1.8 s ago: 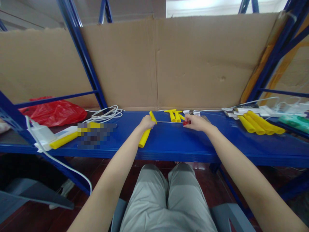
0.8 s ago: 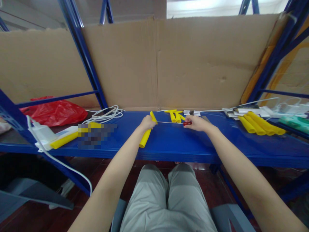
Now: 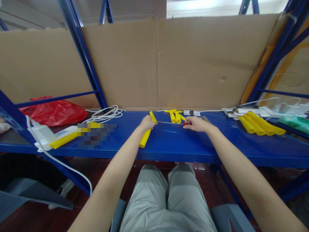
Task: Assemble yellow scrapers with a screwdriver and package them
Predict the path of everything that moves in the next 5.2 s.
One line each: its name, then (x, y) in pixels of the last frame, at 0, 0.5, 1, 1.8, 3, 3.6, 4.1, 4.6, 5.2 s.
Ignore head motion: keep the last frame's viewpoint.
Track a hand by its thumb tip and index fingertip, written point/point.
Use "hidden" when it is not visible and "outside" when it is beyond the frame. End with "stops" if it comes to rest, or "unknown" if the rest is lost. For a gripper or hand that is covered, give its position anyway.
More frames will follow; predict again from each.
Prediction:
yellow scraper: (147, 131) (147, 132) (147, 132) (148, 132) (148, 132) (148, 132) (148, 132) (148, 131) (152, 127)
red-handled screwdriver: (183, 124) (184, 124) (183, 124) (183, 121) (183, 124) (190, 123) (195, 125) (198, 124) hidden
left hand: (155, 124)/(155, 126) (155, 125)/(155, 126) (155, 124)/(154, 125) (154, 124)/(154, 125) (154, 125)/(153, 125) (154, 124)/(154, 125) (156, 124)/(155, 125) (157, 123)/(155, 124) (157, 123)/(158, 116)
right hand: (184, 126)/(186, 125) (185, 127)/(186, 124) (184, 125)/(186, 126) (184, 123)/(184, 123) (183, 125)/(184, 127) (190, 125)/(192, 126) (198, 127)/(197, 125) (198, 126)/(199, 124) unknown

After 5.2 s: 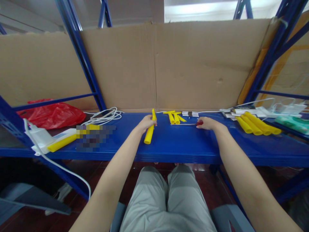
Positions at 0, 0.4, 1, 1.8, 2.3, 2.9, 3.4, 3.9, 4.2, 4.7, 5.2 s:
yellow scraper: (151, 128) (153, 126) (156, 126) (156, 127) (156, 127) stops
left hand: (156, 124)/(157, 118) (157, 128)/(164, 122) (160, 128)/(166, 123) (160, 127)/(166, 123) (160, 127)/(167, 123) (160, 127)/(167, 123) (161, 128)/(167, 124) (161, 128)/(170, 125) stops

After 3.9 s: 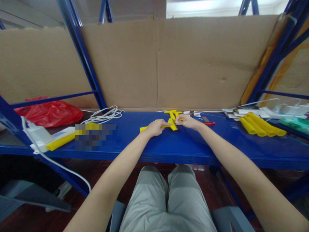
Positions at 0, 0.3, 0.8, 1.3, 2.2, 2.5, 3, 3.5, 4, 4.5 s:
left hand: (162, 128)/(170, 124) (162, 127)/(171, 124) (163, 127)/(171, 124) (163, 127)/(171, 125) (163, 129)/(172, 126) (163, 128)/(172, 126) (165, 126)/(174, 122) stops
right hand: (175, 122)/(176, 124) (173, 124)/(175, 125) (173, 123)/(173, 126) (173, 124)/(173, 126) (173, 126)/(173, 128) (173, 127)/(173, 126) (177, 118)/(175, 115) (176, 117)/(175, 118) (175, 120)/(174, 115) (175, 120)/(174, 116)

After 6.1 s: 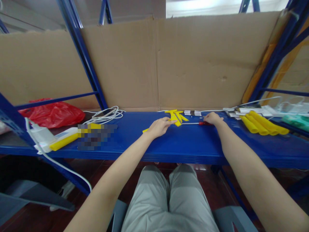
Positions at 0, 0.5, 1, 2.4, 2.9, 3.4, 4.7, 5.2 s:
yellow scraper: (162, 125) (162, 125) (162, 125) (161, 127) (164, 130) stops
left hand: (168, 124)/(176, 121) (168, 125)/(176, 121) (168, 124)/(176, 121) (168, 121)/(169, 112) (171, 125)/(174, 119) (172, 126)/(175, 120) stops

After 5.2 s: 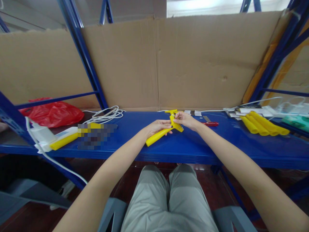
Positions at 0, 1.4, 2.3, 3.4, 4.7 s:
yellow scraper: (164, 131) (161, 128) (155, 127) (157, 128) (154, 128)
red-handled screwdriver: (203, 124) (202, 124) (194, 117) (191, 114) (188, 119)
left hand: (172, 127)/(176, 122) (169, 122)/(172, 115) (161, 119)/(161, 113) (165, 121)/(164, 115) (161, 122)/(161, 114)
right hand: (172, 121)/(176, 118) (201, 125)/(204, 124) (194, 120)/(195, 118) (191, 117)/(193, 114) (189, 122)/(190, 118)

